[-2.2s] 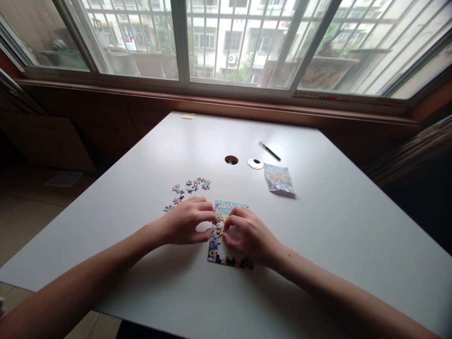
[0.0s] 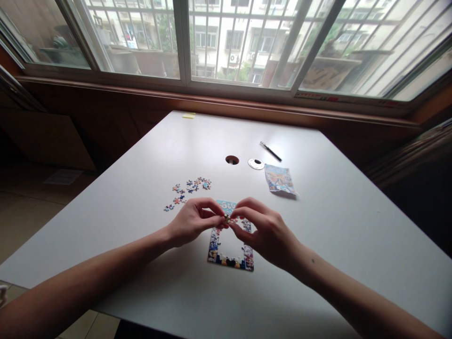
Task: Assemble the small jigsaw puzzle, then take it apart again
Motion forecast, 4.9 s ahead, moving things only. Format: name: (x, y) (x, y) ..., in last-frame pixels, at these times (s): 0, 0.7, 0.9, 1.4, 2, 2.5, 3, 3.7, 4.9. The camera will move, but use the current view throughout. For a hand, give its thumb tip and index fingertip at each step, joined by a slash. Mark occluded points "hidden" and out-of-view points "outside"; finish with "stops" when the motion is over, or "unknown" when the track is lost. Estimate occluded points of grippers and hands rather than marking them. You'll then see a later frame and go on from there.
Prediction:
small yellowish jigsaw piece: (227, 219) (242, 221) stops
left hand: (226, 220)/(224, 218) (228, 243)/(240, 222) (228, 244)/(238, 224) (228, 244)/(238, 224) (229, 244)/(238, 224) (229, 245)/(238, 219) (167, 179)/(170, 181) (162, 183)/(170, 186) (161, 184)/(170, 188)
right hand: (233, 223)/(232, 221) (248, 222)/(247, 222) (245, 222)/(245, 224) (245, 221)/(245, 227) (246, 219)/(242, 225) (254, 205)/(247, 208) (258, 196)/(261, 196) stops

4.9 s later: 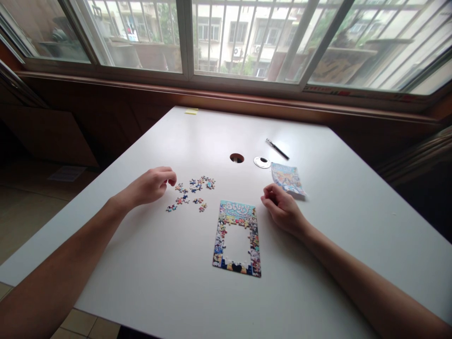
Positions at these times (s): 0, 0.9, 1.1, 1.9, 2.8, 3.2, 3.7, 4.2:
small orange multicolored jigsaw piece: (203, 207) (203, 207) (203, 207) (208, 212) (233, 224) stops
left hand: (163, 183)/(172, 188) (161, 185)/(173, 189) (177, 192)/(181, 197) (204, 212)/(207, 214) (222, 229)/(223, 226) (223, 234)/(226, 234) (222, 238)/(229, 232) (182, 185)/(183, 188)
right hand: (263, 197)/(267, 199) (263, 198)/(267, 199) (263, 197)/(267, 199) (263, 199)/(266, 200) (240, 225)/(239, 229) (239, 226)/(239, 232) (245, 228)/(234, 232) (263, 197)/(263, 196)

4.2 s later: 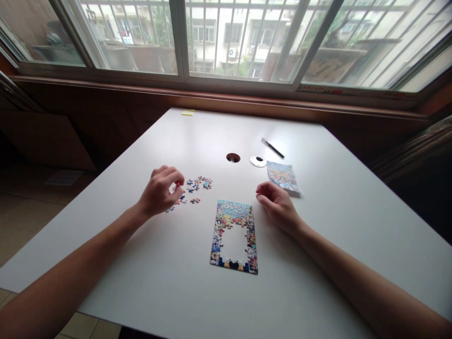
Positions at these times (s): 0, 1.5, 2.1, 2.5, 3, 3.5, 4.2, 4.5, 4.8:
small red and blue jigsaw piece: (197, 182) (197, 182) (223, 204) (233, 219) (240, 221) (236, 228) stops
left hand: (179, 185)/(180, 188) (193, 184)/(200, 185) (220, 204)/(223, 200) (232, 223)/(232, 217) (222, 221)/(229, 213) (222, 237)/(235, 235) (224, 245)/(236, 234) (224, 248)/(238, 230) (225, 250)/(237, 228)
right hand: (259, 195)/(259, 194) (257, 196)/(262, 197) (247, 209)/(247, 207) (240, 222)/(237, 216) (245, 223)/(243, 219) (243, 230)/(241, 227) (251, 224)/(237, 228) (249, 221)/(238, 226) (258, 206)/(248, 210)

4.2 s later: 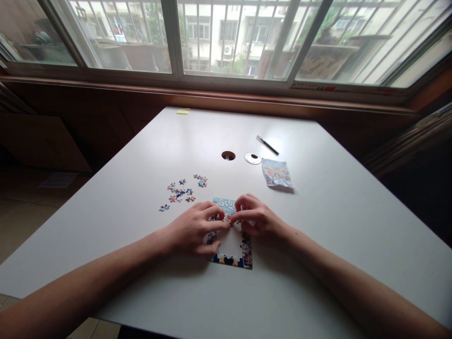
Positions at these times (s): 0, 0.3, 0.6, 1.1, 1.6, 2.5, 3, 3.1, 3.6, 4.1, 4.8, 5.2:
small pinkish multicolored jigsaw piece: (172, 186) (172, 186) (172, 186) (172, 186) (172, 186) (172, 186) (171, 186) (170, 186) (172, 186) (167, 188) (225, 220) (246, 220)
left hand: (219, 241)/(230, 230) (219, 245)/(232, 226) (220, 246)/(231, 224) (176, 186)/(177, 188) (172, 184)/(174, 185) (168, 186)/(169, 187) (167, 188)/(168, 187) (169, 188)/(169, 188) (173, 186)/(170, 188) (169, 186)/(164, 186) (222, 219)/(220, 216) (223, 235)/(235, 229)
right hand: (245, 220)/(231, 225) (243, 217)/(232, 223) (252, 203)/(242, 207) (261, 194)/(263, 192) (263, 195)/(264, 193) (261, 195)/(262, 192) (260, 195)/(262, 192) (261, 195)/(262, 192) (260, 195)/(261, 192) (259, 194)/(259, 192) (233, 222)/(230, 223) (251, 221)/(254, 223)

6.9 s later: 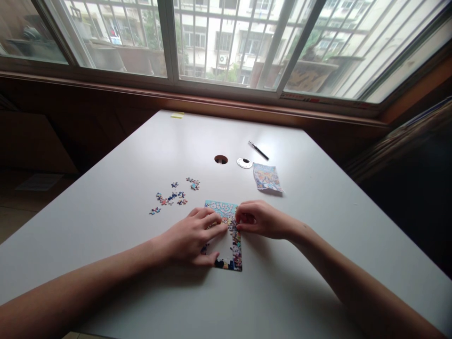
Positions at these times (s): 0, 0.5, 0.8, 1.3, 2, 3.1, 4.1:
small dark multicolored jigsaw piece: (159, 196) (159, 196) (159, 196) (159, 196) (159, 196) (160, 175) (212, 226)
left hand: (217, 255)/(232, 230) (218, 258)/(231, 228) (217, 242)/(224, 218) (155, 184)/(156, 184) (160, 186)/(162, 187) (164, 179)/(166, 174) (209, 230)/(208, 226)
right hand: (239, 228)/(241, 225) (239, 228)/(233, 232) (243, 214)/(238, 217) (247, 201)/(255, 201) (246, 200)/(254, 201) (245, 201)/(253, 202) (220, 233)/(216, 233)

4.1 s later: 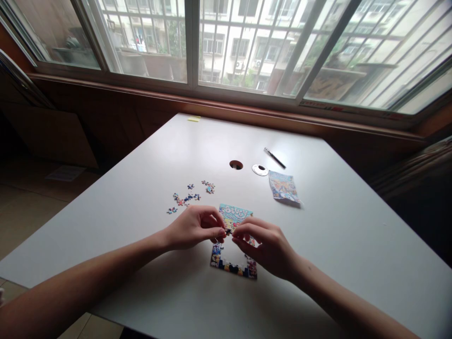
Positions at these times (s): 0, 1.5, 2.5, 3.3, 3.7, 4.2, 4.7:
small dark multicolored jigsaw piece: (229, 232) (230, 234) (205, 225) (194, 220) stops
left hand: (228, 235)/(225, 231) (211, 229)/(219, 233) (204, 228)/(208, 228) (199, 200)/(201, 197) (194, 192)/(196, 191) (184, 200)/(186, 200) (204, 206)/(211, 203)
right hand: (238, 240)/(234, 239) (236, 235)/(235, 238) (238, 234)/(235, 234) (243, 227)/(238, 228) stops

